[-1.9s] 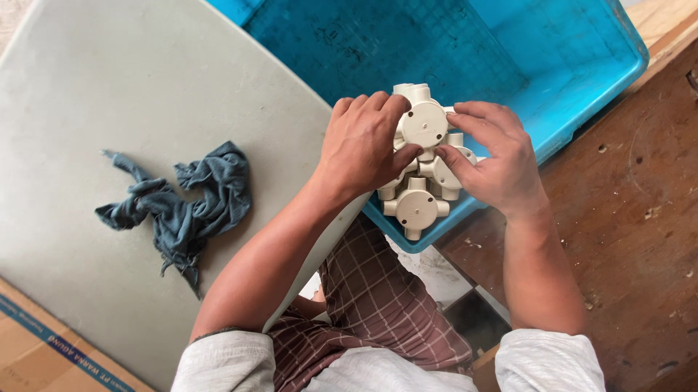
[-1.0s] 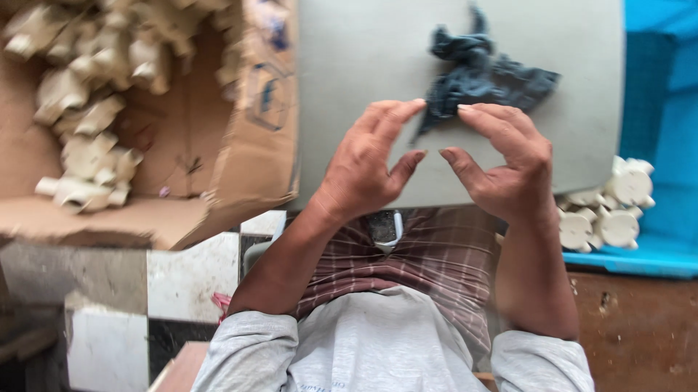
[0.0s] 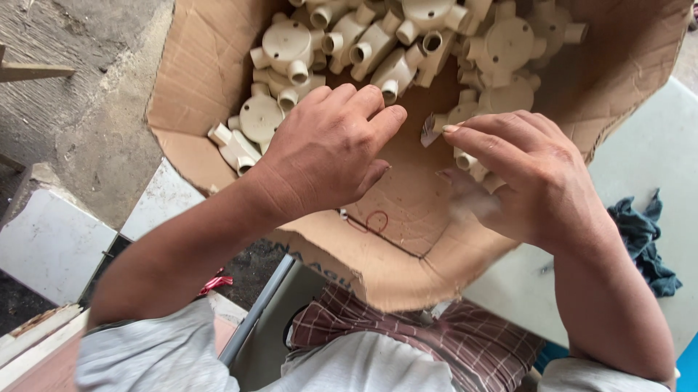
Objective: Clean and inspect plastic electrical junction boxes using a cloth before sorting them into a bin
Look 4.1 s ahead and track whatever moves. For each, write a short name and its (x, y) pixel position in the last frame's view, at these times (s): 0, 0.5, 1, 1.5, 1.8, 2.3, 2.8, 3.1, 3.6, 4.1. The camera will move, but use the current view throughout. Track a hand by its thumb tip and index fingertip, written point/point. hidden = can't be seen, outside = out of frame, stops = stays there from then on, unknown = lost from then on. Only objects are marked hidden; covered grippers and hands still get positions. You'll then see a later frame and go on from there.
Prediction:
dark blue cloth: (641, 242) (641, 242) (641, 242) (641, 242) (641, 242) (641, 242) (641, 242) (641, 242) (641, 242) (620, 250)
cream three-way junction box: (395, 74) (401, 71) (408, 96) (418, 83) (448, 103) (586, 199) (640, 309) (624, 281) (603, 231) (619, 205)
left hand: (382, 169)/(384, 126) (379, 117)/(411, 96) (381, 108)/(395, 104) (405, 103)/(420, 56) (430, 168)/(452, 14) (584, 256)/(608, 156) (597, 368)/(671, 287) (604, 311)/(645, 260) (571, 250)/(613, 209) (594, 245)/(640, 181)
right hand: (448, 167)/(448, 139) (435, 115)/(420, 65) (458, 126)/(431, 73) (440, 126)/(435, 55) (483, 136)/(483, 73) (614, 235)/(642, 180) (666, 344)/(690, 310) (642, 306)/(663, 281) (640, 257)/(649, 242) (622, 237)/(626, 218)

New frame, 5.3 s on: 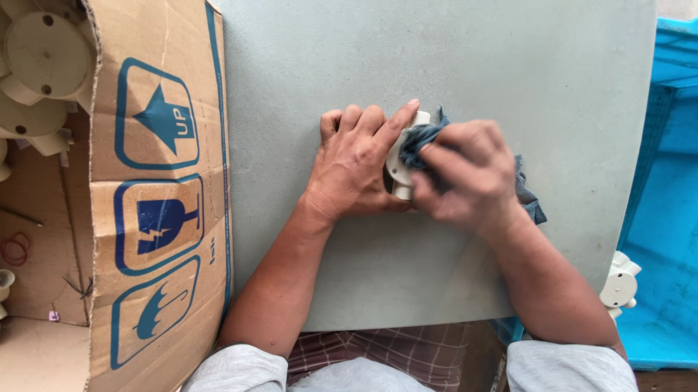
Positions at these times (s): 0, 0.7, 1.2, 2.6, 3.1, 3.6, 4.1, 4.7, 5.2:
dark blue cloth: (464, 161) (459, 156) (456, 167) (461, 165) (459, 164) (469, 146) (465, 149) (459, 146) (464, 143)
cream three-way junction box: (408, 158) (410, 159) (412, 149) (414, 149) (412, 150) (415, 152) (413, 151) (411, 139) (405, 142)
left hand: (420, 204)/(413, 105) (402, 206)/(415, 110) (402, 193)/(415, 106) (395, 200)/(412, 114) (404, 195)/(413, 112) (408, 196)/(414, 108) (408, 193)/(416, 98) (408, 178)/(415, 95) (410, 189)/(422, 98)
right hand: (414, 169)/(423, 151) (420, 153)/(425, 145) (400, 179)/(401, 163) (400, 185)/(387, 166) (394, 192)/(388, 180) (440, 144)/(433, 146) (434, 149)/(429, 149) (423, 151)/(416, 137) (415, 160)/(410, 134)

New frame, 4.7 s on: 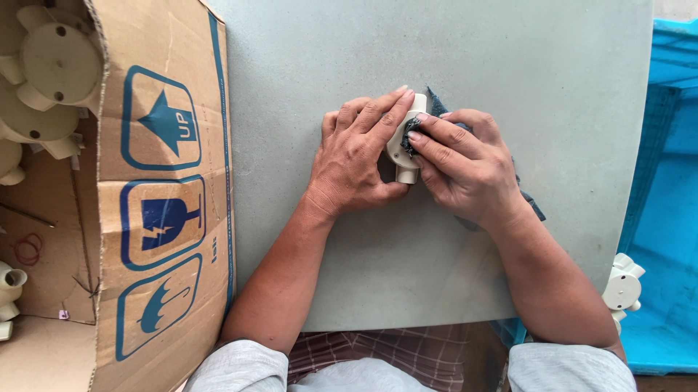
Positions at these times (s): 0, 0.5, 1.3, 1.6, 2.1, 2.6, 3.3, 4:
right hand: (418, 152)/(412, 139) (411, 162)/(406, 136) (403, 164)/(404, 128) (413, 161)/(401, 137) (424, 146)/(415, 124) (414, 149)/(403, 131) (404, 167)/(392, 149) (406, 160)/(403, 139)

